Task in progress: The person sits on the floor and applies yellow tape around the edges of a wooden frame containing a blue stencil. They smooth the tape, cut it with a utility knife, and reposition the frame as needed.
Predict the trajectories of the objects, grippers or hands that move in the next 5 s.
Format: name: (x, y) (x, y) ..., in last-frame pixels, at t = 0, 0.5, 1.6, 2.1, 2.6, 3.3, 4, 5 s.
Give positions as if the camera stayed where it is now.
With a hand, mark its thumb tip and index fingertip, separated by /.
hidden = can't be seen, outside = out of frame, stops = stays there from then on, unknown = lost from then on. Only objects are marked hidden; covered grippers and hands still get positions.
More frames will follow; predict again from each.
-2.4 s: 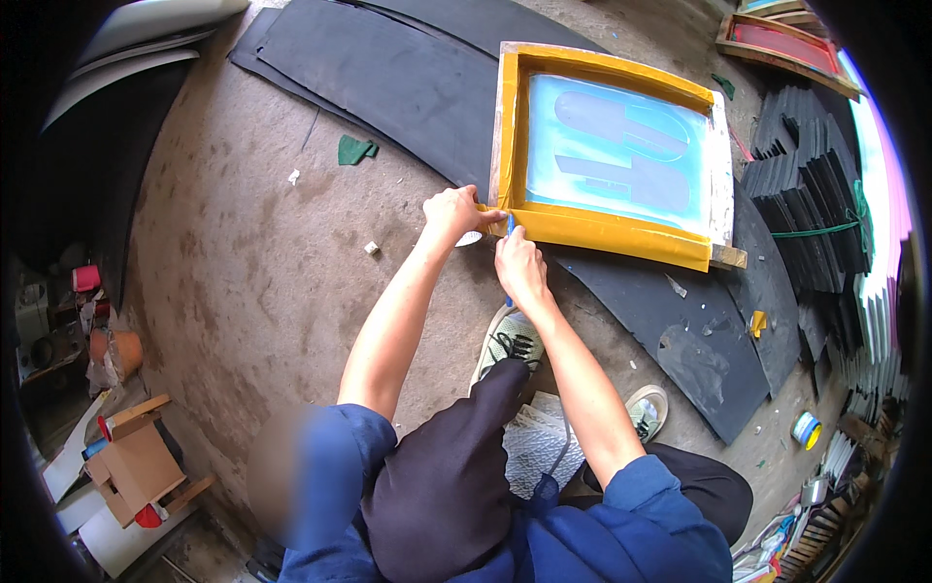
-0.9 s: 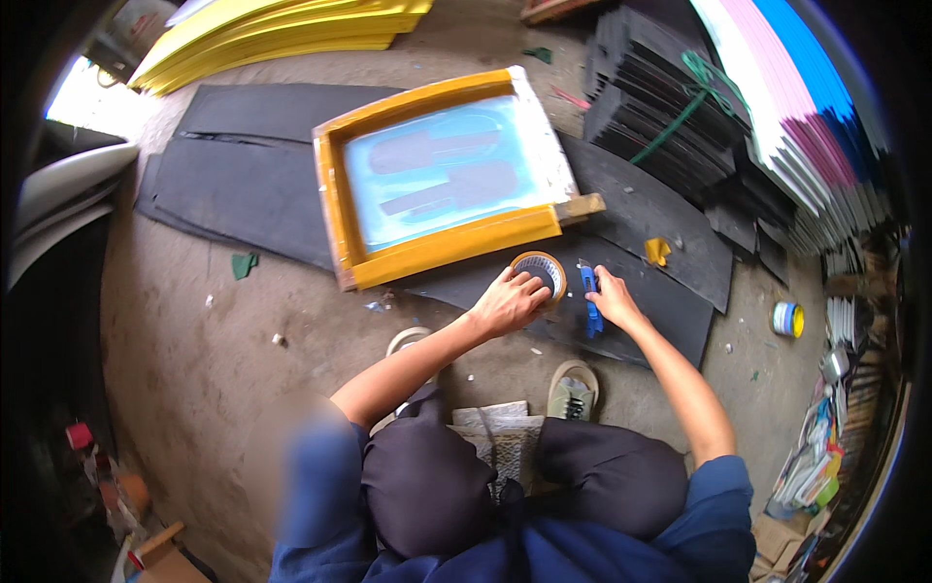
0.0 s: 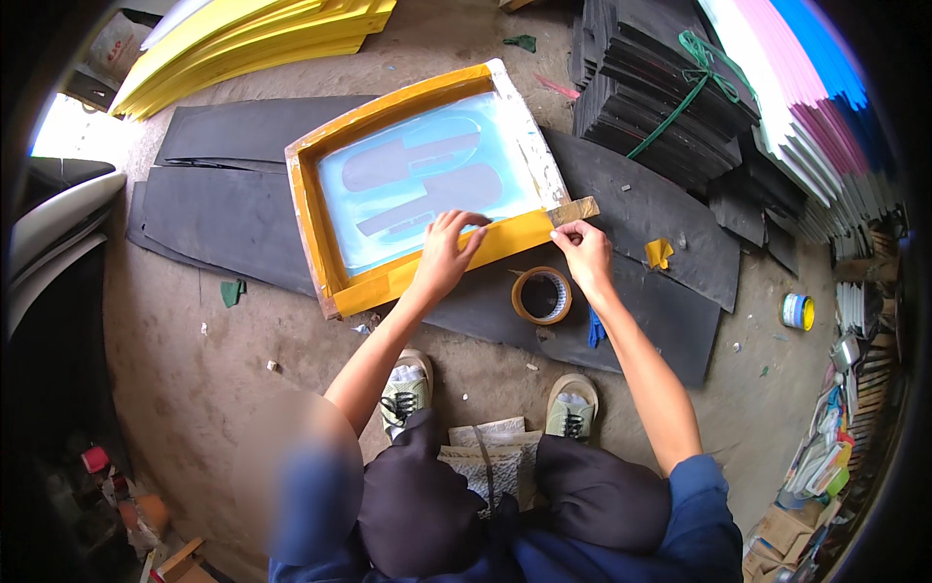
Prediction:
strip of yellow tape: (459, 254) (439, 264) (609, 167) (634, 121) (470, 156) (426, 179) (435, 255) (442, 263)
left hand: (487, 232)/(484, 223) (547, 216)/(536, 211) (516, 231)/(505, 195) (315, 257)/(303, 232) (225, 271)/(228, 252) (235, 255)/(246, 254) (328, 279)/(319, 279) (343, 284)/(335, 278)
right hand: (551, 233)/(557, 234) (571, 230)/(577, 224) (786, 50)/(786, 43) unknown

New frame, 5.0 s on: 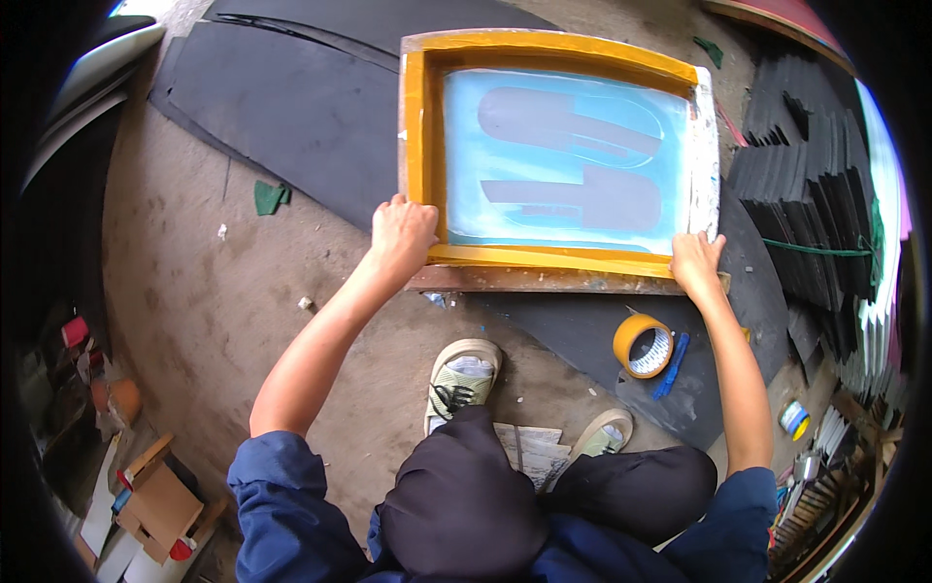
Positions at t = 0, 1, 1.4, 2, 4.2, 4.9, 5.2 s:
left hand: (429, 240)/(420, 230) (428, 251)/(429, 246) (424, 244)/(426, 215) (436, 301)/(457, 229) (420, 284)/(431, 272) (404, 298)/(431, 271) (404, 303)/(430, 273)
right hand: (675, 261)/(682, 253) (676, 261)/(676, 253) (684, 259)/(684, 242) (471, 292)/(460, 253) (674, 286)/(670, 277) (464, 286)/(447, 251) (558, 290)/(554, 251)

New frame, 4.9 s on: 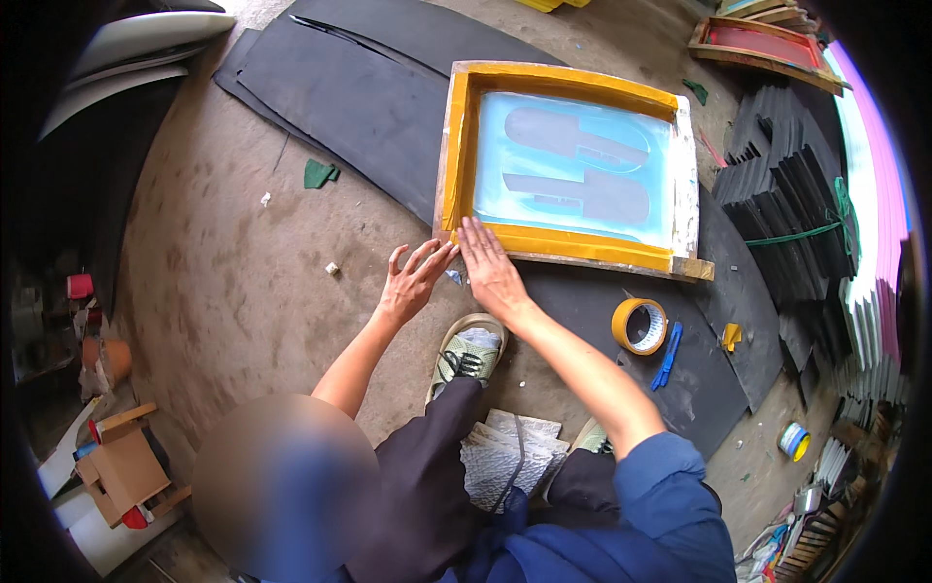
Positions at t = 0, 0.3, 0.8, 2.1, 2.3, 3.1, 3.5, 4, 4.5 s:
left hand: (425, 275)/(454, 248) (424, 280)/(453, 250) (454, 249)/(436, 231) (609, 259)/(607, 255) (645, 267)/(644, 260) (625, 272)/(626, 258) (655, 277)/(648, 263) (495, 269)/(492, 218) (470, 231)/(419, 202)
right hand: (481, 264)/(470, 228) (562, 277)/(560, 237) (589, 272)/(613, 242) (685, 247)/(696, 231) (686, 252)/(697, 233) (685, 256)/(687, 238) (684, 258)/(684, 243) (686, 252)/(689, 238) (620, 265)/(614, 234)

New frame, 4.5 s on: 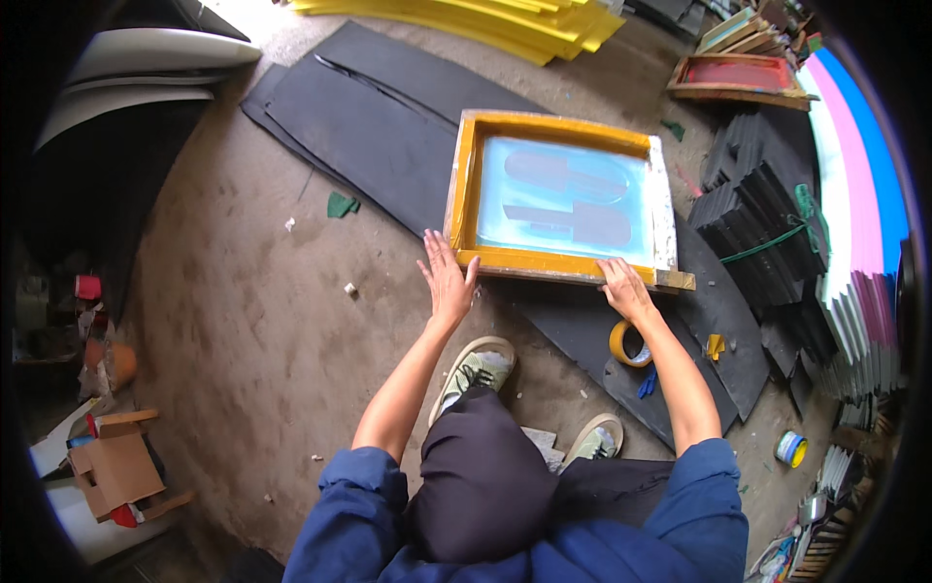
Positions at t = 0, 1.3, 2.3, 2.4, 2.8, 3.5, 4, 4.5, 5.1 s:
wooden screen frame with blue stencil: (564, 197) (552, 154) (560, 196) stops
roll of yellow tape: (629, 343) (629, 343) (629, 343) (629, 343) (629, 343) (681, 349) (745, 335) (667, 338) (637, 335)
left hand: (478, 256)/(435, 230) (489, 177)/(465, 133) (484, 196)/(481, 165) (482, 198)/(480, 169) (503, 229)/(500, 196) (640, 329)/(690, 259) (672, 335)/(699, 216) (623, 362)/(675, 300) (633, 322)/(636, 306)
right hand: (607, 287)/(601, 260) (658, 185)/(689, 150) (629, 219)/(648, 213) (626, 220)/(646, 212) (639, 281)/(650, 266) (691, 348)/(680, 323) (715, 409)/(787, 292) (678, 350)/(707, 303) (650, 346)/(673, 285)

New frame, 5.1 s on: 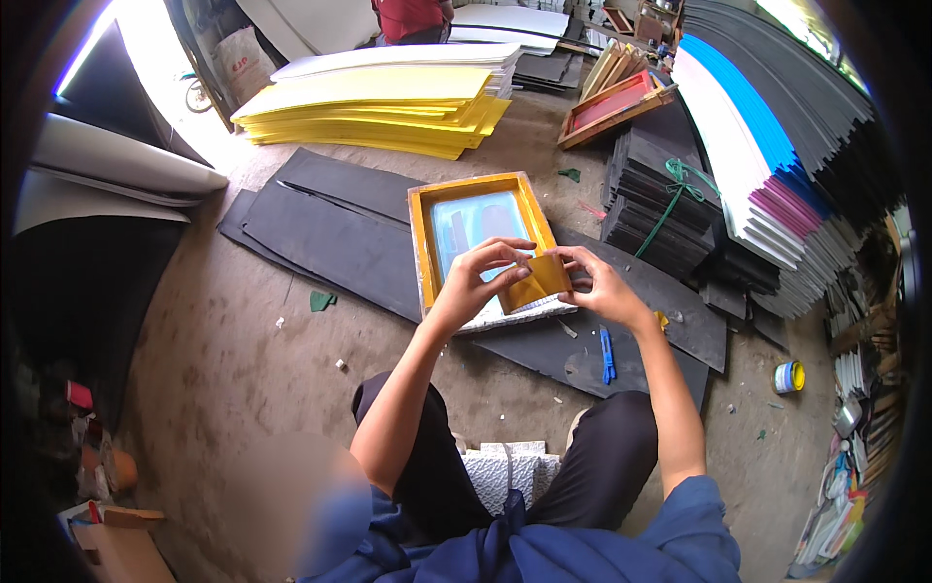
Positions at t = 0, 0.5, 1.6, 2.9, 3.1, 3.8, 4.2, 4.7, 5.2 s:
roll of yellow tape: (533, 283) (538, 299) (485, 266) (392, 329) (393, 330) (405, 335) (411, 339) (425, 344) (420, 342)
blue utility knife: (607, 354) (607, 354) (607, 354) (607, 354) (607, 354) (607, 354) (607, 354) (607, 354) (562, 317)
strip of yellow tape: hidden hidden (527, 230) (492, 307) (492, 308) (495, 320) (496, 321) (514, 306) (515, 307)
left hand: (525, 274)/(525, 266) (529, 271)/(525, 258) (476, 264)/(468, 264) (401, 318)/(381, 329) (403, 317)/(383, 329) (423, 324)/(408, 327) (439, 331)/(414, 337) (447, 331)/(419, 335) (449, 326)/(423, 332)
right hand: (556, 298)/(552, 252) (538, 278)/(545, 270) (549, 216)/(554, 213) (561, 311)/(581, 301) (563, 311)/(582, 300) (565, 313)/(590, 307) (566, 307)/(589, 308) (580, 338)/(592, 327) (564, 332)/(568, 322)

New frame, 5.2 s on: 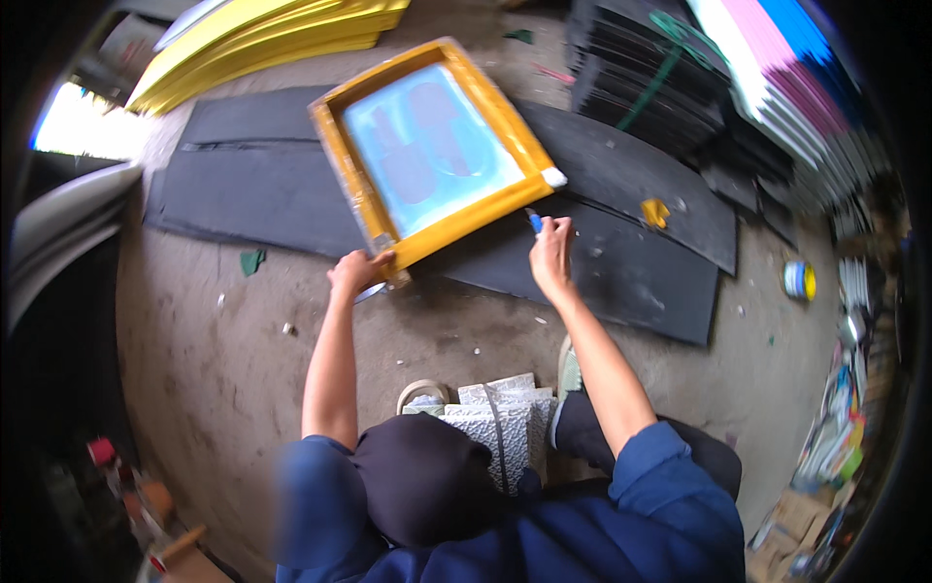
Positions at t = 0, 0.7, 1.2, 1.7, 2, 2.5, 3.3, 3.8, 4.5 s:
roll of yellow tape: (368, 280) (383, 279) (384, 279) (370, 280) (348, 287) (546, 236) (542, 249) stops
blue utility knife: (537, 224) (408, 255) (428, 286) (468, 228) (507, 212) (593, 261) (583, 269) stops
strip of yellow tape: (472, 219) (466, 223) (466, 223) (466, 223) (466, 223) (466, 223) (466, 223) (466, 223) (457, 237)
left hand: (399, 251)/(372, 262) (404, 252)/(384, 270) (403, 251)/(384, 271) (383, 247)/(373, 261) (367, 257)/(349, 268) (546, 265)/(547, 252) (383, 259)/(374, 251) (367, 271)/(357, 248) (385, 264)/(381, 256)
right hand: (544, 236)/(547, 222) (418, 266)/(422, 248) (441, 299)/(441, 288) (483, 236)/(490, 222) (524, 220)/(531, 208) (588, 257)/(593, 243) (567, 175)/(567, 159) (550, 205)/(546, 192) (546, 198)/(552, 193)

